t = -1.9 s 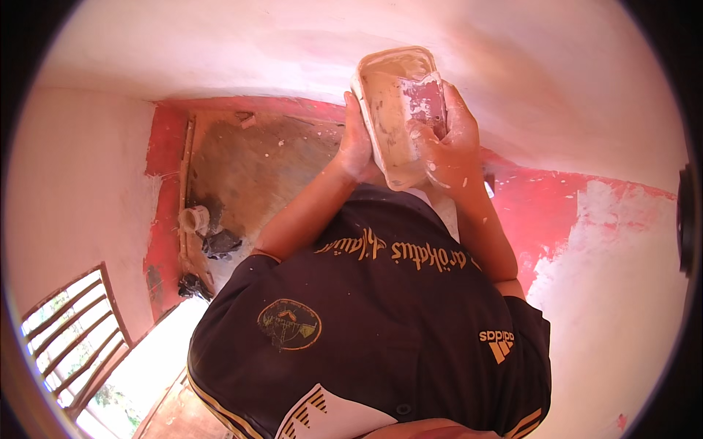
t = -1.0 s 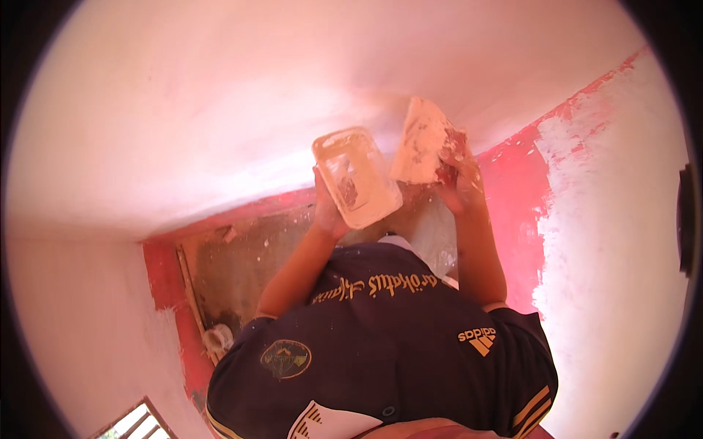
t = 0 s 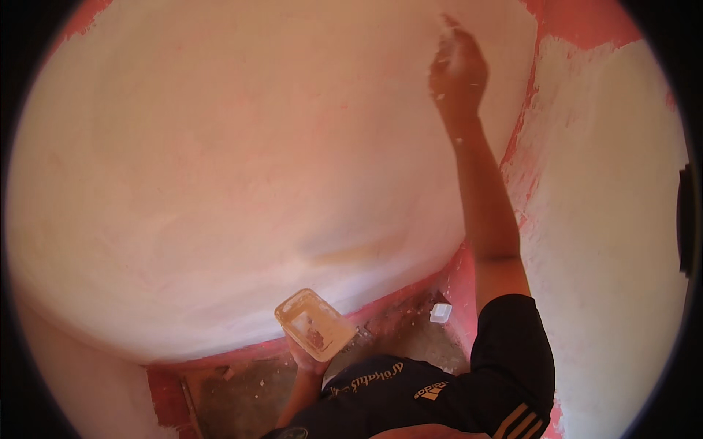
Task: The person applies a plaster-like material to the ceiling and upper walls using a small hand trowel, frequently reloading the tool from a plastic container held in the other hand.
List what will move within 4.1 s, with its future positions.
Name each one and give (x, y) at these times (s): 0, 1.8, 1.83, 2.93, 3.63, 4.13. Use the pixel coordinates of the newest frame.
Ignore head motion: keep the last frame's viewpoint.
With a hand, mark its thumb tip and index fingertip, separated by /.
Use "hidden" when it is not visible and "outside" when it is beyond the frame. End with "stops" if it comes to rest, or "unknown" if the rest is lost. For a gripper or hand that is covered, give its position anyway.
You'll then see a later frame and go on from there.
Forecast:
flat plaster scraper with red grip: (448, 38) (279, 154) (267, 176) (319, 185) (472, 155) (439, 172)
left hand: (287, 323)/(308, 307) (283, 328)/(301, 311) (283, 328)/(302, 311) (281, 327)/(300, 312) stops
right hand: (442, 44)/(442, 27) (304, 174)/(289, 152) (316, 175)/(303, 155) (352, 197)/(342, 183) (459, 171)/(463, 159) (431, 183)/(436, 167)

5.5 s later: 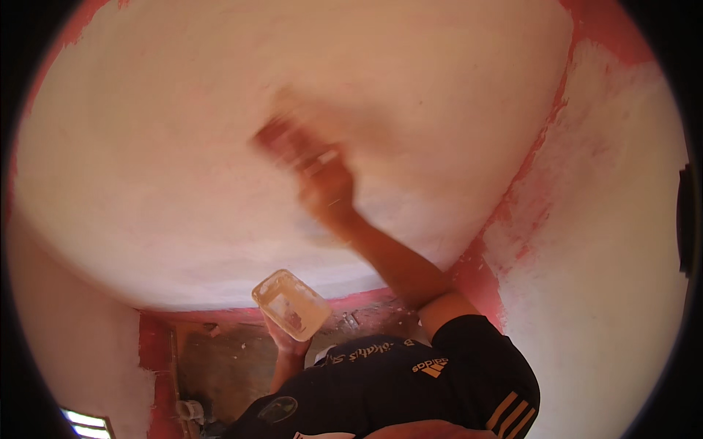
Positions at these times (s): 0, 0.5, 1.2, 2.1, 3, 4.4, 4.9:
flat plaster scraper with red grip: (281, 136) (439, 96) (391, 121) (359, 109) (537, 108) (472, 199) (498, 198)
right hand: (313, 159)/(298, 130) (434, 128)/(444, 102) (434, 147)/(429, 135) (391, 142)/(386, 113) (521, 113)/(518, 111) (473, 205)/(475, 186) (495, 203)/(498, 188)

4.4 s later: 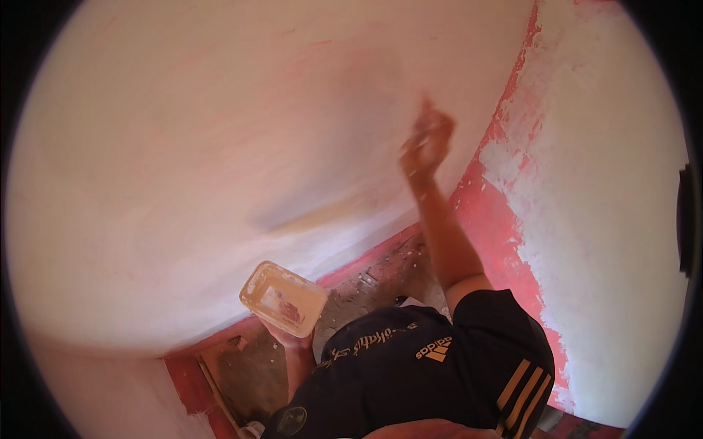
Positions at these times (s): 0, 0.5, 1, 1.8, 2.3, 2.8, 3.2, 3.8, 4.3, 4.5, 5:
rectangular plastic plaster container: (283, 299) (284, 302) (285, 303) (289, 304) (296, 276) (313, 229) (317, 231) (337, 248) (333, 252) (327, 254) (294, 261)
flat plaster scraper with red grip: (425, 113) (460, 102) (491, 72) (338, 118) (362, 197) (354, 232) (364, 253) (409, 274) (385, 213) (372, 216) (351, 234)
left hand: (258, 310)/(272, 285) (257, 309)/(272, 288) (257, 311)/(274, 289) (261, 310)/(278, 289) (262, 278)/(286, 255) (286, 233)/(307, 211) (285, 240)/(308, 213) (312, 265)/(319, 237) (312, 275)/(310, 248) (309, 275)/(307, 248) (272, 287)/(274, 253)
right hand: (429, 119)/(422, 97) (458, 109)/(456, 91) (475, 94)/(474, 81) (361, 147)/(354, 135) (377, 209)/(379, 185) (365, 237)/(362, 229) (374, 256)/(368, 246) (419, 275)/(411, 270) (397, 225)/(394, 217) (386, 228)/(381, 221) (373, 246)/(358, 235)

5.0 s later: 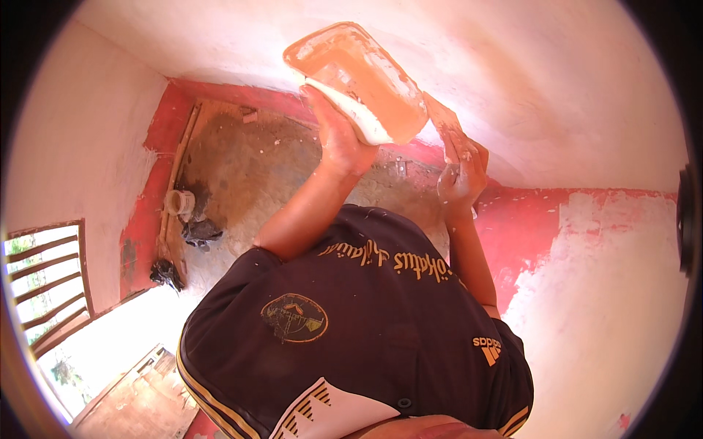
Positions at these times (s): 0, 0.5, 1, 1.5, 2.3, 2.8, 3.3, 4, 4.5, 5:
rectangular plastic plaster container: (356, 85) (334, 78) (314, 78) (312, 84) (317, 94) (322, 101) (306, 98) (321, 102) (385, 111) (440, 127)
flat plaster scraper with red grip: (444, 124) (468, 113) (405, 87) (388, 116) (388, 149) (374, 113) (350, 118) (364, 147) (445, 121) (513, 133)
left hand: (299, 87)/(340, 60) (270, 88)/(322, 53) (256, 94)/(307, 53) (257, 100)/(314, 60) (261, 114)/(312, 78) (262, 119)/(327, 77) (248, 125)/(312, 75) (269, 128)/(318, 85) (334, 106)/(373, 86) (403, 104)/(436, 103)
right hand: (453, 160)/(451, 132) (494, 120)/(508, 93) (434, 91)/(404, 45) (422, 117)/(386, 75) (409, 137)/(391, 104) (406, 109)/(377, 68) (382, 117)/(346, 81) (387, 136)/(370, 99) (470, 123)/(470, 96) (527, 140)/(526, 121)

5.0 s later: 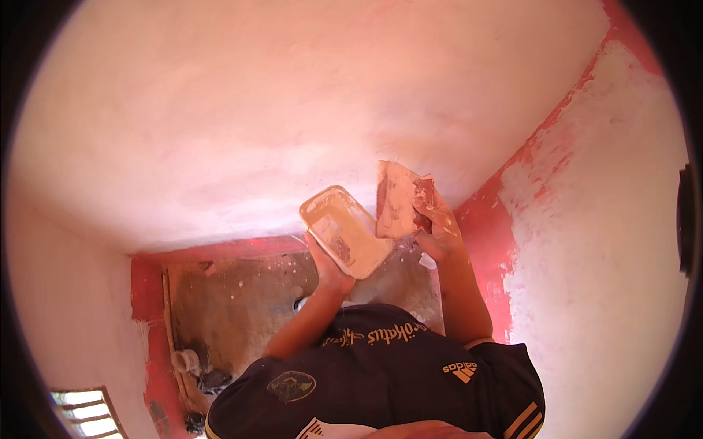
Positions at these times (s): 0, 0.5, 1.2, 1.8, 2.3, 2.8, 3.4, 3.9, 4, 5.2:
rectangular plastic plaster container: (345, 232) (278, 215) (231, 219) (229, 223) (232, 228) (231, 233) (234, 240) (231, 242) (230, 242) (217, 235)
flat plaster scraper with red grip: (403, 201) (470, 75) (529, 76) (427, 41) (393, 41) (368, 47) (314, 75) (250, 109) (280, 104) (469, 23)
left hand: (304, 232)/(333, 212) (244, 212)/(275, 196) (201, 213)/(228, 196) (205, 217)/(226, 200) (210, 227)/(231, 210) (221, 233)/(231, 213) (209, 231)/(233, 222) (203, 244)/(228, 227) (201, 246)/(225, 227) (191, 248)/(214, 217)
right hand: (416, 200)/(410, 180) (462, 86)/(469, 73) (527, 77)/(533, 67) (422, 48)/(433, 36) (393, 63)/(397, 42) (377, 66)/(373, 38) (333, 87)/(331, 66) (265, 127)/(244, 107) (282, 123)/(272, 104) (423, 34)/(434, 16)

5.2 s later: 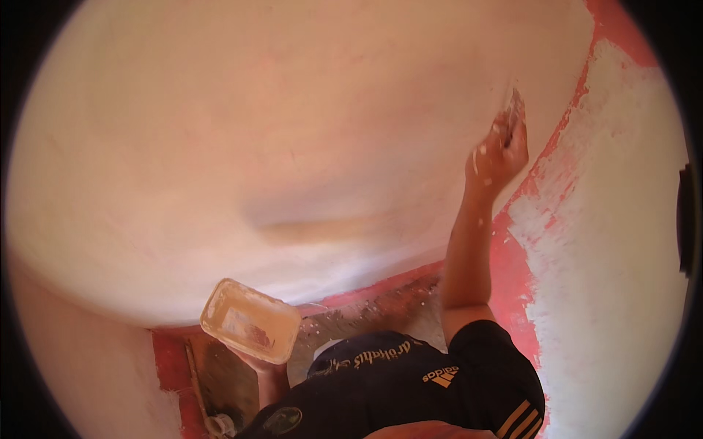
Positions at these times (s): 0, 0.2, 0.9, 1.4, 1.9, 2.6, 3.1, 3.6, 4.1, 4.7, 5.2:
rectangular plastic plaster container: (250, 322) (258, 323) (260, 320) (259, 324) (260, 325) (259, 327) (259, 329) (258, 328) (259, 329) (305, 302) (374, 302)
flat plaster scraper with red grip: (512, 111) (338, 132) (398, 140) (413, 175) (365, 186) (476, 170) (322, 181) (440, 118) (501, 102) (376, 260) (408, 283)
left hand: (223, 337)/(242, 302) (228, 340)/(246, 305) (230, 335)/(253, 302) (227, 334)/(253, 304) (222, 333)/(257, 307) unknown
right hand: (473, 121)/(478, 100) (348, 145)/(347, 111) (422, 176)/(415, 154) (435, 197)/(425, 174) (375, 204)/(362, 180) (476, 174)/(475, 152) (354, 202)/(334, 178) (441, 144)/(439, 123) (495, 125)/(505, 104) (391, 270)/(397, 248) (417, 294)/(424, 265)

